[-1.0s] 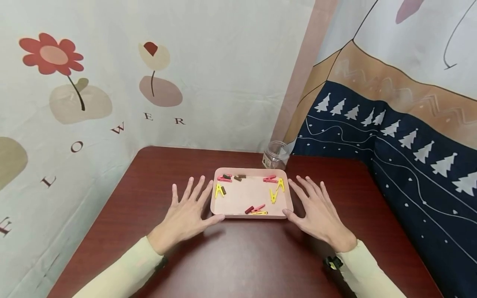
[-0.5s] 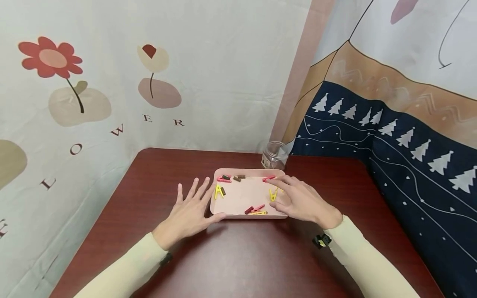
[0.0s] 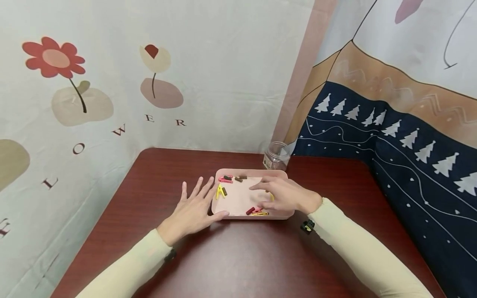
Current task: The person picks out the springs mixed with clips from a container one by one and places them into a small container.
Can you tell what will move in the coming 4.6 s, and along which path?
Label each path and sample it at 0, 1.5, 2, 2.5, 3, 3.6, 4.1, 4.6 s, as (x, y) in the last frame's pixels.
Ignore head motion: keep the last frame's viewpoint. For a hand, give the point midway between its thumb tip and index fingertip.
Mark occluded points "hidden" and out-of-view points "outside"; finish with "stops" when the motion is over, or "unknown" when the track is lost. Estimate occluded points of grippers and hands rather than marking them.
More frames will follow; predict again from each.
red spring: (250, 211) hidden (250, 197) (253, 191) (257, 184) (265, 174) (270, 162) (278, 150)
dark green spring: hidden (241, 212) (247, 205) (252, 209) stops
right hand: (248, 199) (237, 214) (242, 205) (246, 199) (242, 187) (253, 179) (262, 164) (271, 151)

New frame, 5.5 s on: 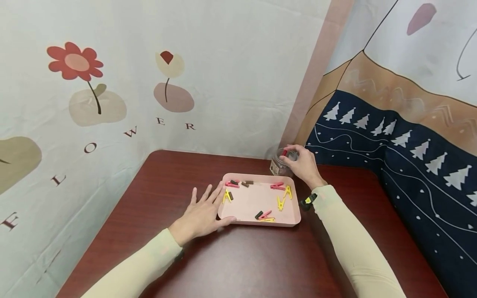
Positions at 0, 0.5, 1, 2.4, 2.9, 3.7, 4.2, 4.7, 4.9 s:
right hand: (277, 154) (277, 153) (278, 152) (268, 161) (259, 181) (252, 206) (251, 213) stops

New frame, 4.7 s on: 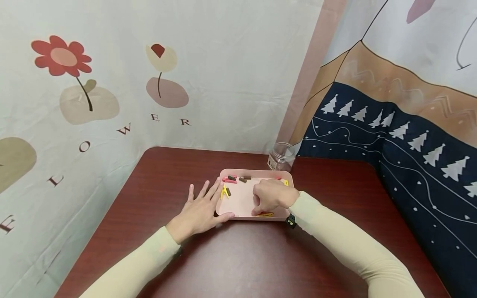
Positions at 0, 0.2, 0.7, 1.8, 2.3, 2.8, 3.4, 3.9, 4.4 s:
dark green spring: hidden hidden (256, 201) (259, 179) (266, 169) (272, 159) (278, 150) (282, 149) (284, 149)
right hand: (249, 212) (250, 211) (248, 205) (252, 184) (258, 173) (265, 162) (274, 152) (277, 151) (279, 150)

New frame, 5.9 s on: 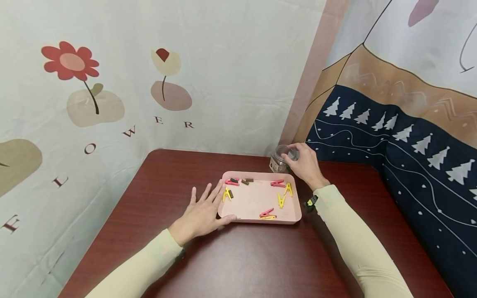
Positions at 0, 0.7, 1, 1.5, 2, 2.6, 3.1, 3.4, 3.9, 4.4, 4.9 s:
right hand: (280, 152) (279, 152) (276, 153) (269, 156) (254, 161) (241, 169) (232, 177) (229, 179) stops

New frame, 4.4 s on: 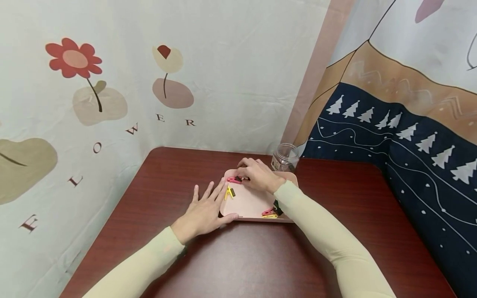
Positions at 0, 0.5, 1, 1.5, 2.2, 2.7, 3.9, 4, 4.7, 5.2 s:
dark green spring: (238, 178) (239, 178) (240, 177) (243, 174) (249, 167) (255, 162) (277, 152) (280, 151) (287, 151) (287, 150)
right hand: (231, 180) (232, 179) (233, 178) (237, 175) (243, 170) (248, 165) (271, 153) (273, 153) (281, 153) (281, 153)

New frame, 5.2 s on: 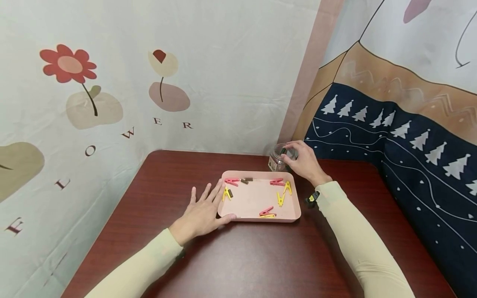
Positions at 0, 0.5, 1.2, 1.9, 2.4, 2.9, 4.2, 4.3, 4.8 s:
right hand: (277, 153) (277, 152) (277, 152) (273, 153) (265, 156) (256, 162) (232, 183) (231, 185) (226, 189)

